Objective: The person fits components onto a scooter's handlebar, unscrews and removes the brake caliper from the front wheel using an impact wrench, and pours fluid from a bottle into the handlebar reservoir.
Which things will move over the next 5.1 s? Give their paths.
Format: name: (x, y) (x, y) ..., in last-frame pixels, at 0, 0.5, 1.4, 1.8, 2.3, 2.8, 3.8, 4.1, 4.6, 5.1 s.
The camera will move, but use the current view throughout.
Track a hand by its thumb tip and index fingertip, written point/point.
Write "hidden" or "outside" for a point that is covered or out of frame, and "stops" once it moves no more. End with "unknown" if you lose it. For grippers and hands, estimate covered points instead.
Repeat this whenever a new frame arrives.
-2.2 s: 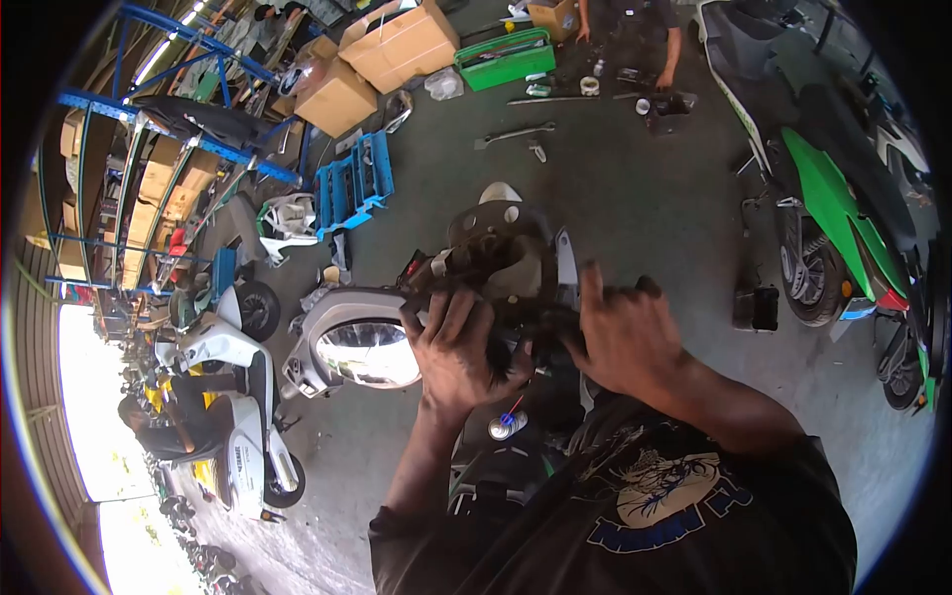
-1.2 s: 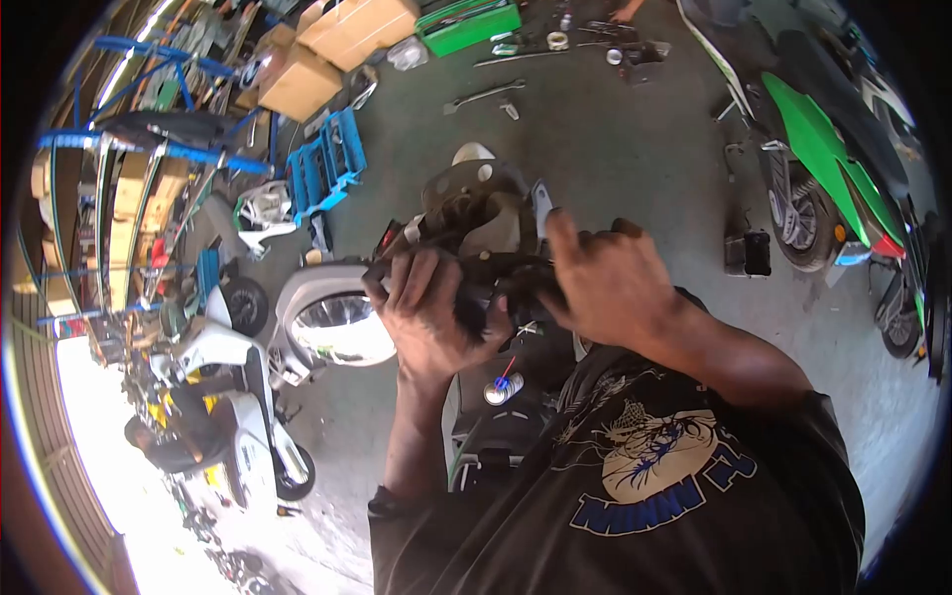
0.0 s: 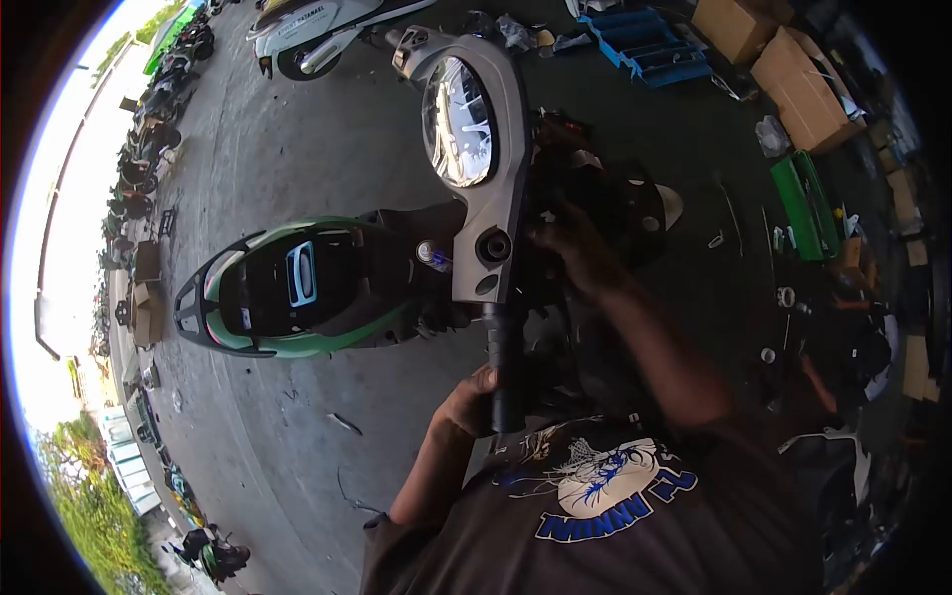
black brake lever: hidden (563, 327) (565, 342) (539, 349) (570, 369) (570, 369) (570, 369) (535, 348) (543, 369) (561, 380)
left hand: (492, 375)/(545, 359) (507, 337)/(506, 335) (498, 328)/(526, 332) (495, 330)/(524, 352) (505, 338)/(477, 319) (485, 336)/(500, 328) (450, 326)/(488, 306) (450, 311)/(464, 292) (480, 330)/(442, 300) (477, 318)/(522, 301)

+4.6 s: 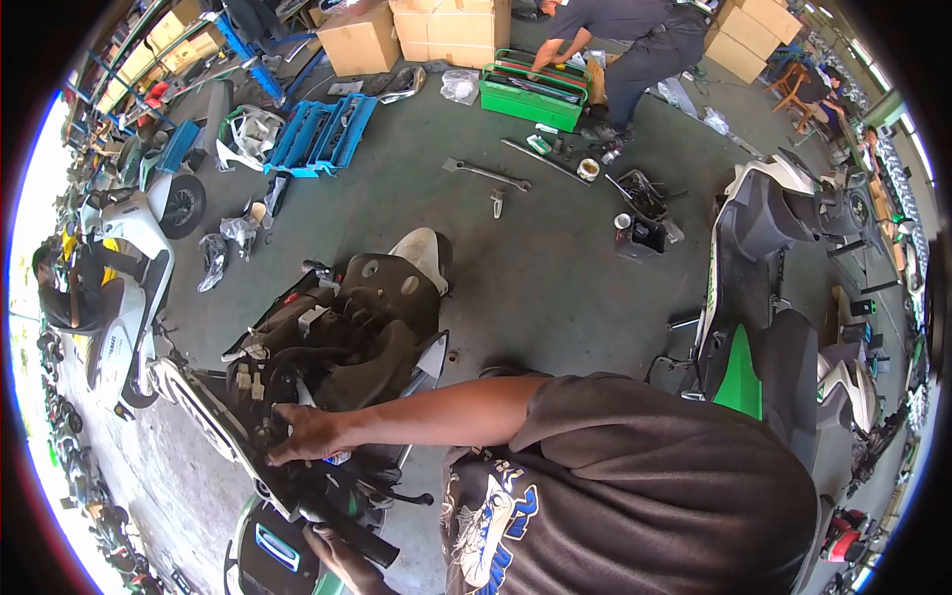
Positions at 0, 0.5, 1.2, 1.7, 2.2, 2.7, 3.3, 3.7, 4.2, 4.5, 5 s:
black brake lever: (399, 495) (401, 500) (366, 494) (381, 481) hidden hidden (380, 498) (376, 507) (368, 501) (365, 508) (383, 496)
left hand: (317, 526)/(307, 515) (304, 524)/(335, 477) (320, 539)/(335, 511) (341, 518)/(370, 479) (344, 496)/(335, 493) (327, 512)/(316, 494) (322, 514)/(359, 487) (302, 515)/(343, 486) (314, 512)/(346, 485) (308, 515)/(342, 483) (324, 508)/(346, 488)
right hand: (271, 462)/(272, 416) (270, 463)/(275, 418) (279, 459)/(274, 431) (280, 438)/(272, 423) (287, 428)/(279, 410) (265, 463)/(258, 423) (269, 461)/(268, 427) (269, 463)/(273, 428) (265, 452)/(267, 427) (266, 455)/(268, 425) (265, 464)/(266, 429)

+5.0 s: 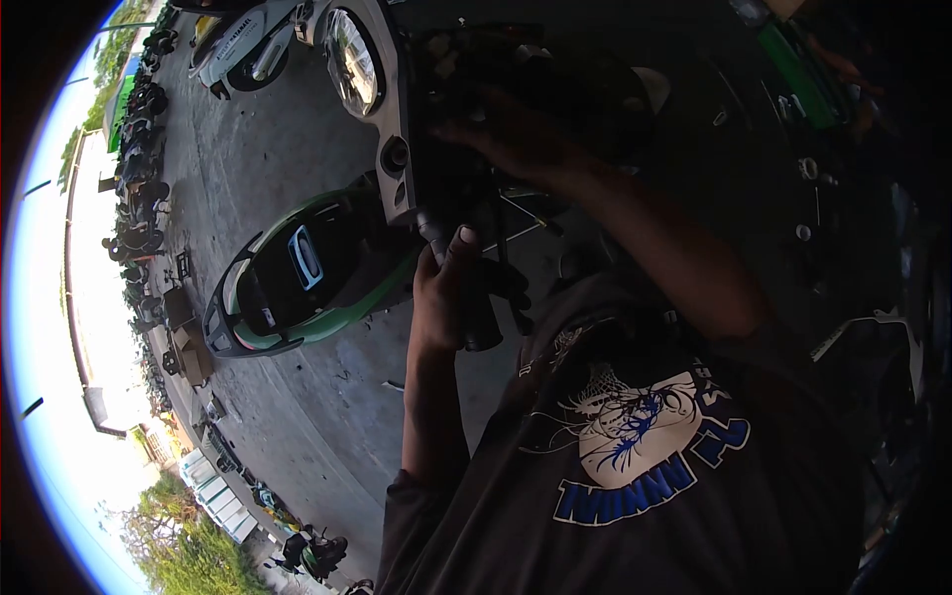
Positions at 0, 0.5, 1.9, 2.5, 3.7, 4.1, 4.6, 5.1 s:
left hand: (461, 229)/(488, 226) (471, 233)/(422, 215) (413, 215)/(361, 255) unknown
right hand: (428, 128)/(443, 101) (419, 127)/(442, 105) (632, 58)/(592, 59) (566, 101)/(566, 98) (580, 102)/(577, 111) (640, 87)/(635, 81) (658, 69)/(663, 76) (685, 11)/(691, 16)

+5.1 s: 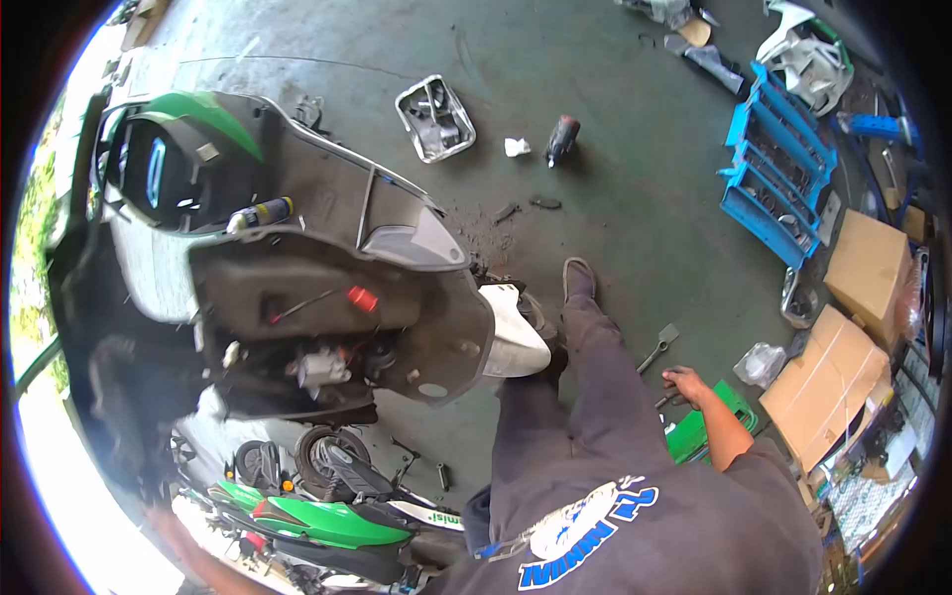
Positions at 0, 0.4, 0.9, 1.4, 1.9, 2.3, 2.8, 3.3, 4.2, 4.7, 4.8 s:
cordless impact wrench: (562, 140) (562, 140) (555, 138) (639, 98) (694, 131) (781, 194) (808, 217) (812, 202) (666, 204) (533, 249) (533, 250)
chrome socket: hidden hidden hidden hidden hidden hidden hidden (817, 161) (634, 192) (504, 261) (503, 265)
left hand: (157, 479)/(147, 469) (170, 507)/(160, 496) (573, 400)/(557, 417) (558, 309)/(557, 317) (586, 133)/(575, 139) (788, 126)/(783, 122) (804, 148)/(806, 147) (816, 163)/(819, 161) (627, 186)/(637, 186) (497, 263)/(501, 249) (498, 265)/(500, 254)
right hand: (663, 373)/(662, 374) (707, 338)/(708, 334) (572, 125)/(552, 123) (664, 95)/(626, 67) (716, 143)/(700, 110) (792, 193)/(785, 183) (816, 205)/(811, 208) (819, 193)/(813, 190) (670, 204)/(649, 183) (540, 256)/(529, 244) (539, 259)/(532, 251)

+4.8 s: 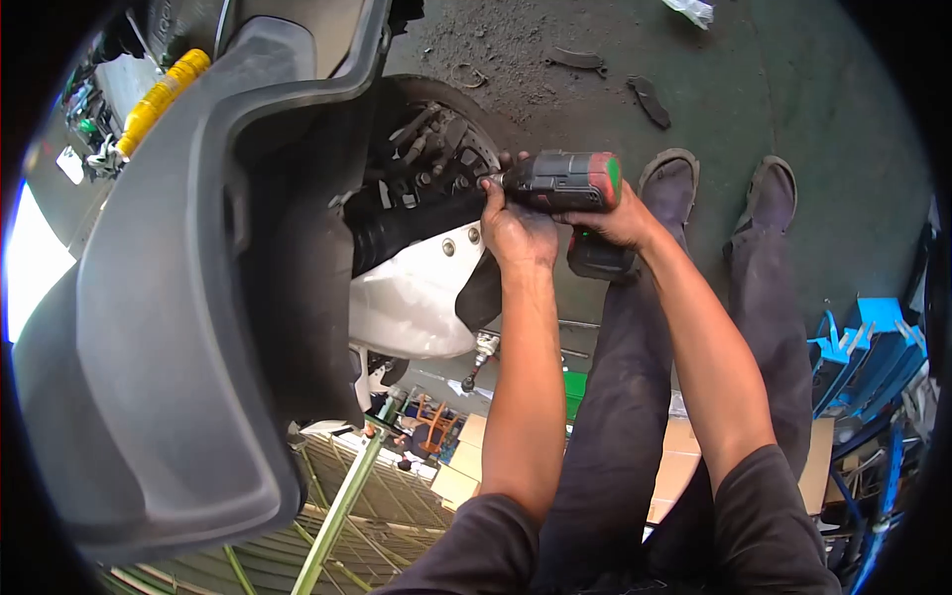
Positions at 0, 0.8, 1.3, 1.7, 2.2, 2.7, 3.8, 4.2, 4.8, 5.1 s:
cordless impact wrench: (565, 183) (605, 159) (614, 183) (606, 176) (606, 177) (575, 179) (544, 161) (568, 158) (513, 145) (520, 147)
chrome socket: (492, 181) (529, 159) (539, 172) (523, 173) (523, 171) (503, 188) (469, 179) (488, 169) (430, 174) (432, 173)
left hand: (482, 179)/(502, 159) (511, 160)/(538, 139) (519, 168)/(545, 155) (530, 161)/(509, 157) (528, 155)/(513, 152) (491, 183)/(517, 163) (468, 182)/(487, 144) (477, 174)/(503, 146) (428, 177)/(448, 136) (431, 175)/(450, 137)
right hand: (559, 223)/(563, 188) (614, 172)/(591, 125) (653, 211)/(634, 148) (815, 308)/(826, 260) (772, 255)/(770, 201) (584, 210)/(548, 150) (560, 189)/(533, 147) (575, 191)/(540, 133) (523, 174)/(498, 136) (531, 179)/(508, 139)

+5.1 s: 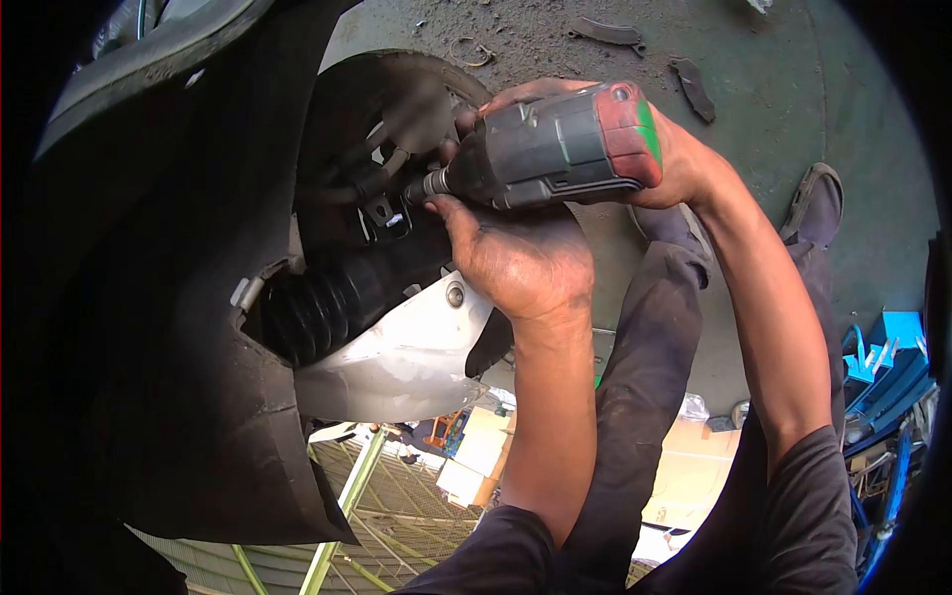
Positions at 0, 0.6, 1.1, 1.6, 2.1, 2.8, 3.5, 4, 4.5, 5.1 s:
cordless impact wrench: (555, 147) (680, 212) (699, 210) (696, 197) (693, 228) (695, 187) (716, 44) (754, 66) stops
chrome socket: (427, 186) (587, 193) (598, 197) (608, 202) (617, 206) (645, 161) outside stops
brake caliper: (419, 126) (419, 126) (419, 126) (419, 126) (419, 126) (419, 126) (419, 126) (449, 128) (420, 46) (540, 206)
steel caliper bolts: (470, 193) (470, 193) (477, 186) (482, 135) outside hidden hidden hidden hidden hidden
left hand: (424, 190)/(452, 133) (569, 190)/(610, 178) (635, 196)/(666, 187) (613, 188)/(642, 188) (602, 190)/(632, 192) (659, 159)/(669, 157) (732, 370)/(709, 324) (743, 390)/(735, 353) (733, 387)/(723, 351) (756, 393)/(752, 361)
right hand: (567, 192)/(536, 133) (719, 204)/(649, 134) (482, 188)/(465, 151) (503, 138)/(499, 96) outside (718, 257)/(682, 142) (756, 87)/outside (437, 169)/(440, 53) (415, 84)/outside (544, 249)/(561, 132)

